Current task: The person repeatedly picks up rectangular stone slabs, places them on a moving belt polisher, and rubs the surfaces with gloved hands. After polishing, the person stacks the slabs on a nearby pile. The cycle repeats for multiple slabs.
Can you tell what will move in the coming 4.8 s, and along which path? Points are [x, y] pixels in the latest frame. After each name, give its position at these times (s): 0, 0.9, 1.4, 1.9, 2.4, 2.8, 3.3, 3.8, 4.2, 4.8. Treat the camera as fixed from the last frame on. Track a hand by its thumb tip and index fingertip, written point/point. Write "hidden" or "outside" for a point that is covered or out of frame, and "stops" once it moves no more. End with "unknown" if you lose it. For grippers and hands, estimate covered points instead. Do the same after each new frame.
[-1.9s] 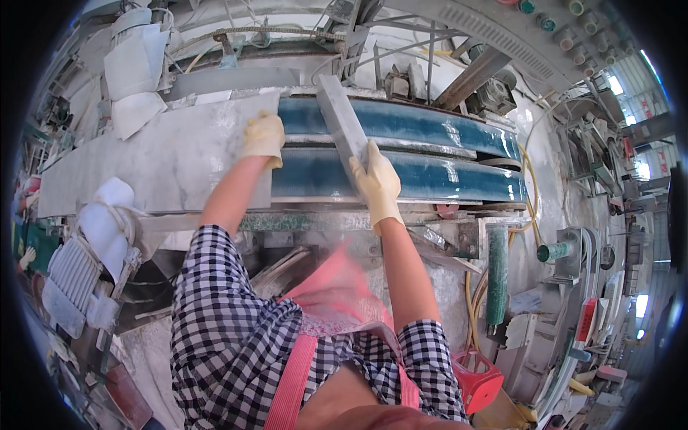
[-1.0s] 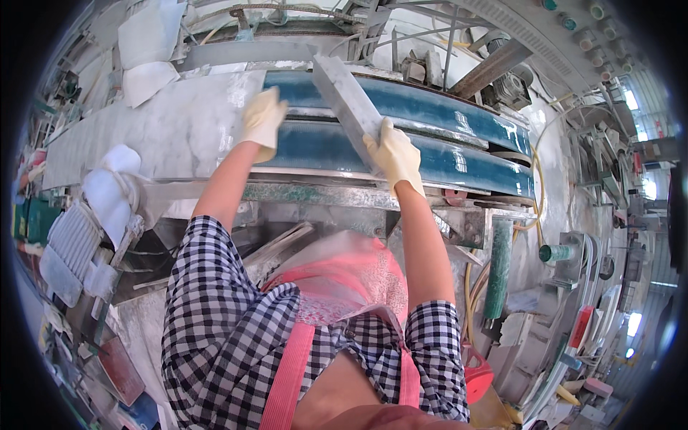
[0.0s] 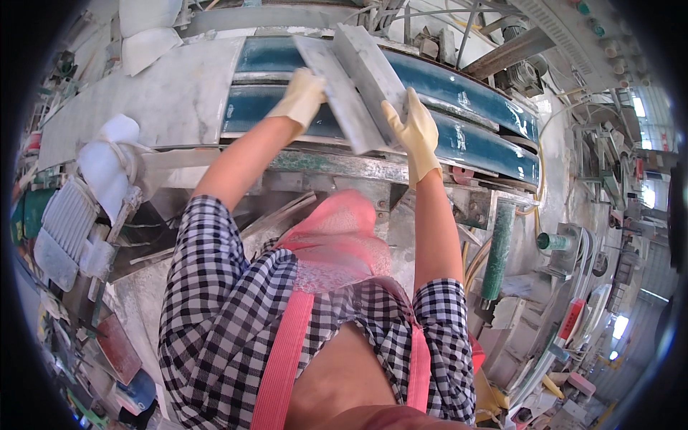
stack of white marble tiles: [373, 81] [372, 104] [369, 114] [375, 114] [377, 116] [383, 120] [343, 101] [348, 102] [345, 144] [313, 417]
left hand: [328, 90]/[327, 87] [335, 92]/[343, 76] [295, 113]/[294, 64] [321, 117]/[313, 68] [311, 106]/[312, 71] [316, 86]/[316, 77] [275, 104]/[277, 81] [279, 108]/[276, 82] [276, 116]/[289, 85] [346, 377]/[357, 379]
right hand: [382, 105]/[411, 92] [397, 134]/[407, 97] [425, 142]/[467, 113] [432, 148]/[423, 131] [415, 147]/[438, 123] [418, 150]/[441, 121] [386, 141]/[416, 100] [387, 139]/[410, 111] [364, 211]/[397, 188] [293, 410]/[295, 409]

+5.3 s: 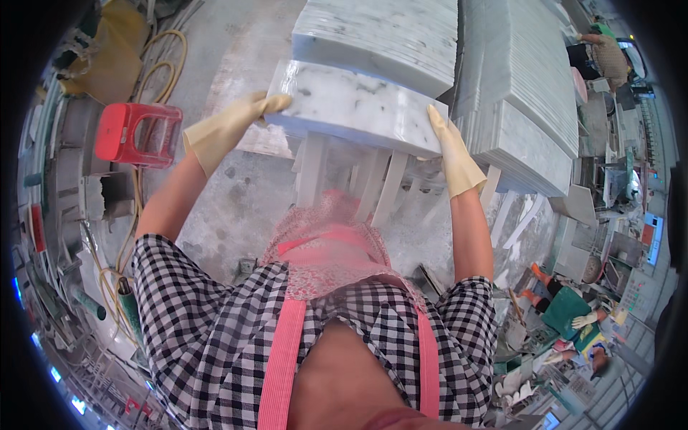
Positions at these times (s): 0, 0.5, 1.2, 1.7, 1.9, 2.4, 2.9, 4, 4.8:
left hand: [288, 98]/[285, 106] [297, 73]/[291, 92] [286, 68]/[264, 73] [284, 65]/[280, 53] [283, 65]/[272, 49] [218, 169]/[216, 172] [224, 225]/[224, 219] [214, 320]/[218, 314] [180, 313]/[186, 309]
right hand: [431, 107]/[424, 111] [427, 94]/[424, 112] [357, 125]/[345, 129] [351, 128]/[344, 142] [351, 128]/[345, 143] [423, 199]/[408, 199] [396, 189]/[382, 184] [218, 227]/[223, 213] [256, 177]/[263, 178]

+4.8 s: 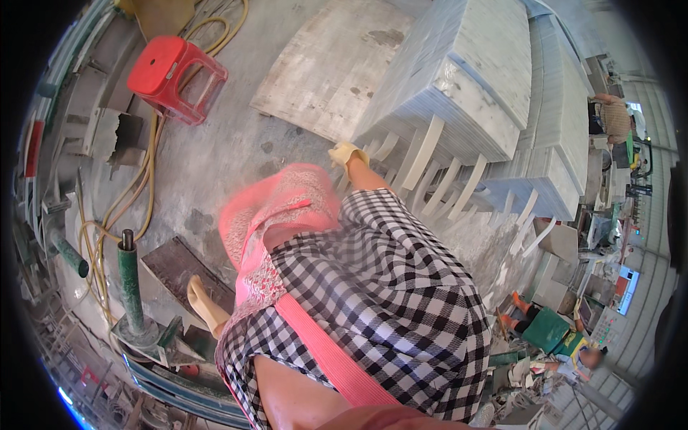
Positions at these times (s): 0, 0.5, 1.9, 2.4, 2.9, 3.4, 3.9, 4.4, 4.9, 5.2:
stack of white marble tiles: hidden hidden [373, 413] [379, 417] [402, 409] outside outside [303, 428] [272, 413] [257, 404]
left hand: [196, 282]/[201, 280] [227, 313]/[226, 310] [371, 415]/[376, 413] [367, 420]/[373, 422] [404, 414]/[399, 410] outside [333, 416]/outside [341, 412]/[324, 429] outside outside
right hand: [328, 152]/[330, 157] [295, 141]/[299, 139] [256, 249]/[264, 233] [270, 235]/[285, 225] [251, 252]/[262, 244] outside outside outside [235, 380]/[237, 385] [222, 358]/[223, 365]

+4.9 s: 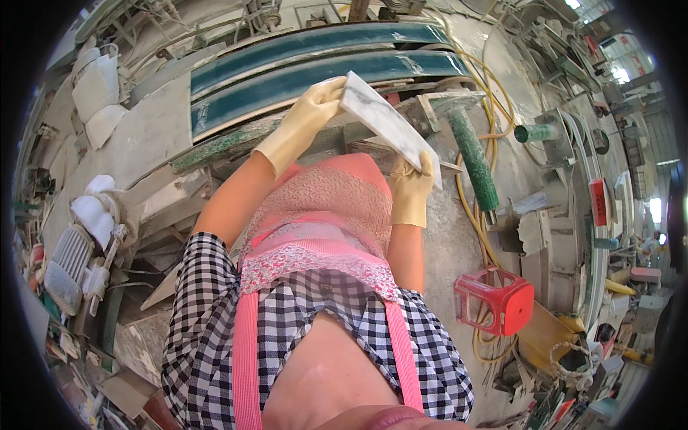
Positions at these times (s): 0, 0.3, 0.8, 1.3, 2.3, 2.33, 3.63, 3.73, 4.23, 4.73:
stack of white marble tiles: [389, 127] [407, 137] [376, 130] [300, 66] [249, 73] [244, 73] [230, 90] [229, 90] [233, 90] [236, 90]
white marble tile: hidden hidden hidden [197, 110] [183, 110] [180, 109] hidden hidden hidden hidden
white marble tile: hidden hidden hidden hidden hidden hidden [169, 123] [190, 119] hidden hidden
left hand: [348, 100]/[353, 78] [379, 115]/[391, 95] [327, 105]/[337, 109] [233, 102]/[240, 105] [191, 87]/[184, 77] [184, 88]/[180, 77] [178, 105]/[172, 100] [180, 103]/[182, 100] [175, 120]/[163, 112] [168, 125]/[155, 131]
right hand: [425, 153]/[417, 139] [436, 172]/[431, 158] [418, 138]/[406, 126] [297, 67]/[295, 57] [262, 90]/[265, 75] [257, 89]/[262, 74] [242, 98]/[255, 82] [239, 96]/[253, 79] [251, 99]/[257, 80] [254, 99]/[259, 79]

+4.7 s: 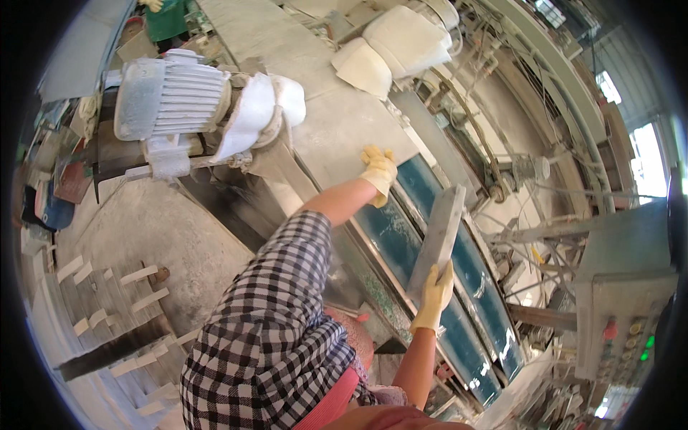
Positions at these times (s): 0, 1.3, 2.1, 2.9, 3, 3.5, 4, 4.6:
stack of white marble tiles: [437, 242] [440, 246] [442, 252] [417, 278] [413, 278] [421, 274] stops
white marble tile: hidden [360, 142] [430, 254] hidden hidden hidden hidden hidden
left hand: [388, 168]/[378, 151] [361, 143]/[356, 129] [446, 241]/[444, 247] [403, 253]/[411, 244] [396, 261]/[404, 247] [401, 259]/[416, 236] [390, 250]/[401, 208] [383, 251]/[394, 228]
right hand: [434, 265]/[450, 258] [433, 274]/[455, 267] [426, 272]/[458, 268] [418, 309]/[441, 284] [415, 311]/[436, 285] [428, 304]/[447, 277] [440, 316]/[458, 305] [432, 317]/[454, 303]

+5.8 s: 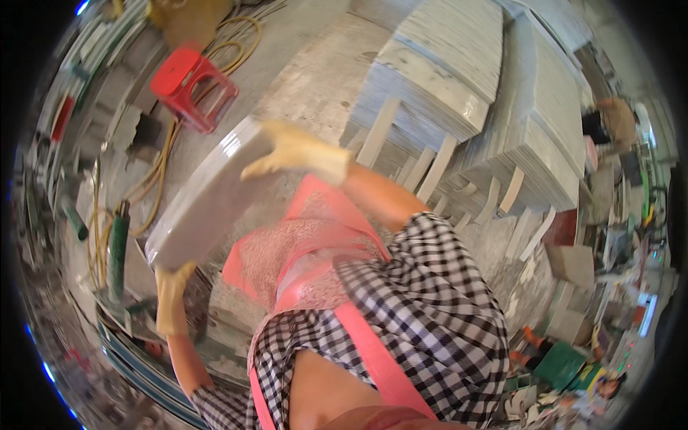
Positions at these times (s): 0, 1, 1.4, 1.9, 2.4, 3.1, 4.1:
stack of white marble tiles: [206, 199] [441, 98] [444, 90] [432, 88] [434, 89] [432, 91] [418, 83]
left hand: [195, 258]/[180, 244] [389, 56]/[377, 67] [387, 48]/[375, 63] [374, 40]/[359, 55] [381, 28]/[355, 30] [413, 96]/[417, 107] [425, 95]/[431, 100]
right hand: [250, 175]/[255, 138] [490, 110]/[492, 127] [495, 99]/[503, 111] [463, 78]/[480, 74] [464, 81]/[472, 79] [451, 83]/[457, 80] [455, 95]/[466, 110]

